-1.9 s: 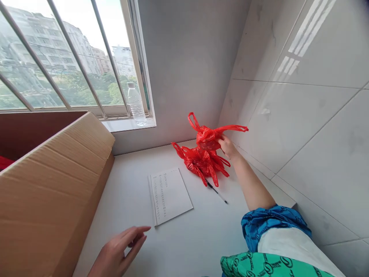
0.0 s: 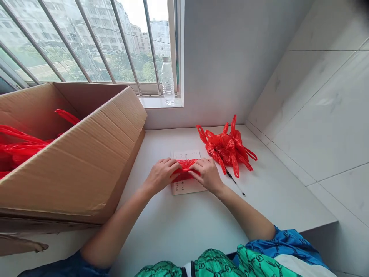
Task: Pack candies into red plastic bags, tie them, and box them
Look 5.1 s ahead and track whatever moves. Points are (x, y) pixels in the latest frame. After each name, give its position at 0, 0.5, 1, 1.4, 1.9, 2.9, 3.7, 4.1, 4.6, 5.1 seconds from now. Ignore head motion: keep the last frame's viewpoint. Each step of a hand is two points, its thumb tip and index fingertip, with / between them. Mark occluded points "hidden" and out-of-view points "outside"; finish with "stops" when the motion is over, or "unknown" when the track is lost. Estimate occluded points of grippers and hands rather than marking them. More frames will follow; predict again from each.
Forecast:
red plastic bag of candies: (184, 169) (191, 169) (197, 174) (200, 176) (193, 179) (196, 176) (191, 178) stops
left hand: (180, 170)/(180, 170) (172, 158)/(166, 143) (172, 165)/(183, 163) (193, 188)/(197, 180) (177, 186)/(180, 175) (190, 181)/(190, 169) (179, 170)/(181, 159) (172, 162)/(176, 160) (188, 167)/(189, 162) (189, 170)/(189, 164)
right hand: (189, 169)/(190, 169) (206, 158)/(211, 152) (212, 160)/(213, 156) (203, 191)/(196, 171) (202, 183)/(204, 174) (215, 182)/(204, 172) (200, 174)/(197, 169) (198, 175)/(198, 172) (200, 166)/(200, 164) (201, 168)/(197, 165)

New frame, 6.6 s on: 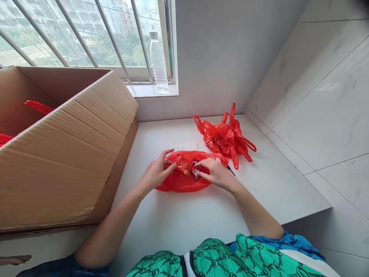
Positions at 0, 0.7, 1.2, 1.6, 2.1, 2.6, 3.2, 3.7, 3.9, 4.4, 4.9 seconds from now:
red plastic bag of candies: (186, 174) (186, 174) (186, 174) (186, 174) (186, 171) (187, 173) (179, 165) (180, 170) stops
red and gold candy packet: (183, 164) (183, 175) (183, 175) (183, 175) (183, 175) (183, 175) hidden hidden hidden hidden hidden
brown and white candy packet: (196, 172) (192, 164) (191, 166) (192, 165) (190, 162) (190, 162) hidden hidden hidden hidden hidden
left hand: (177, 163)/(175, 153) (185, 163)/(188, 173) (188, 168)/(184, 175) (187, 167)/(183, 174) (171, 161)/(175, 155) (154, 178)/(150, 183) (153, 123)/(153, 108) (180, 150)/(181, 141) (171, 142)/(172, 140) (176, 151)/(183, 144) (156, 147)/(151, 140)
right hand: (199, 172)/(195, 167) (197, 165)/(196, 164) (194, 168)/(193, 170) (195, 167)/(192, 169) (211, 159)/(205, 153) (222, 156)/(225, 156) (204, 125)/(204, 105) (178, 141)/(171, 141) (183, 136)/(178, 135) (179, 156)/(178, 157) (212, 183)/(208, 172)

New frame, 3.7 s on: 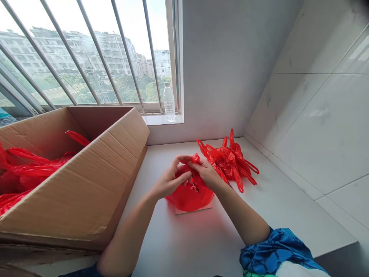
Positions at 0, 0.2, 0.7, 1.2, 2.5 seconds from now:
red plastic bag of candies: (190, 189) (188, 188) (188, 192) (187, 192) (188, 198)
left hand: (189, 170)/(190, 162) (182, 163)/(182, 161) (186, 171)/(191, 165) (167, 168)/(163, 161) (188, 191)/(187, 181)
right hand: (188, 162)/(181, 163) (192, 158)/(187, 157) (189, 176)/(188, 176) (220, 204)/(215, 193) (189, 198)/(187, 180)

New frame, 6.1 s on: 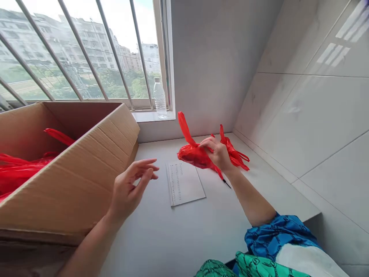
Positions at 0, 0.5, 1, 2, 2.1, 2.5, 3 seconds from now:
red plastic bag of candies: (195, 155) (183, 189) (180, 183) (183, 181) (182, 181) (185, 182) (185, 180)
left hand: (150, 173)/(154, 163) (184, 186)/(185, 181) (172, 177)/(171, 181) (174, 172)/(176, 174) (172, 172)/(174, 173) (183, 171)/(184, 173) (180, 172)/(183, 169)
right hand: (205, 148)/(200, 150) (193, 182)/(192, 180) (200, 174)/(194, 173) (203, 171)/(200, 171) (204, 170)/(202, 171) (196, 170)/(196, 171) (202, 168)/(204, 165)

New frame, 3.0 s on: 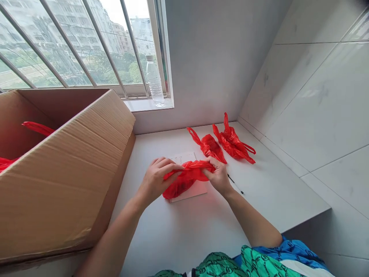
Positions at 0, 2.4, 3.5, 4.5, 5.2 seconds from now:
dark red patterned candy packet: hidden (183, 179) (183, 176) (176, 173) (182, 175)
left hand: (177, 170)/(181, 167) (179, 192)/(175, 189) (180, 173)/(177, 177) (177, 166)/(177, 171) (177, 166)/(181, 175)
right hand: (203, 165)/(205, 162) (198, 162)/(186, 171) (189, 173)/(189, 179) (200, 165)/(188, 170) (188, 177)/(190, 176)

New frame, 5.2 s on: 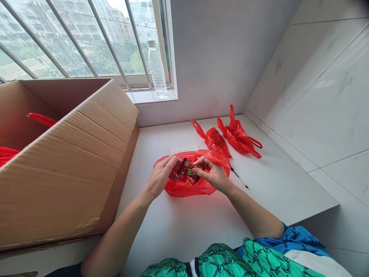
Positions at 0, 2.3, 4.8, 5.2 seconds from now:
left hand: (181, 159)/(185, 168) (171, 180)/(175, 176) (182, 174)/(185, 166) (181, 171)/(184, 165)
right hand: (192, 171)/(194, 169) (198, 163)/(196, 161) (197, 167)/(197, 169) unknown

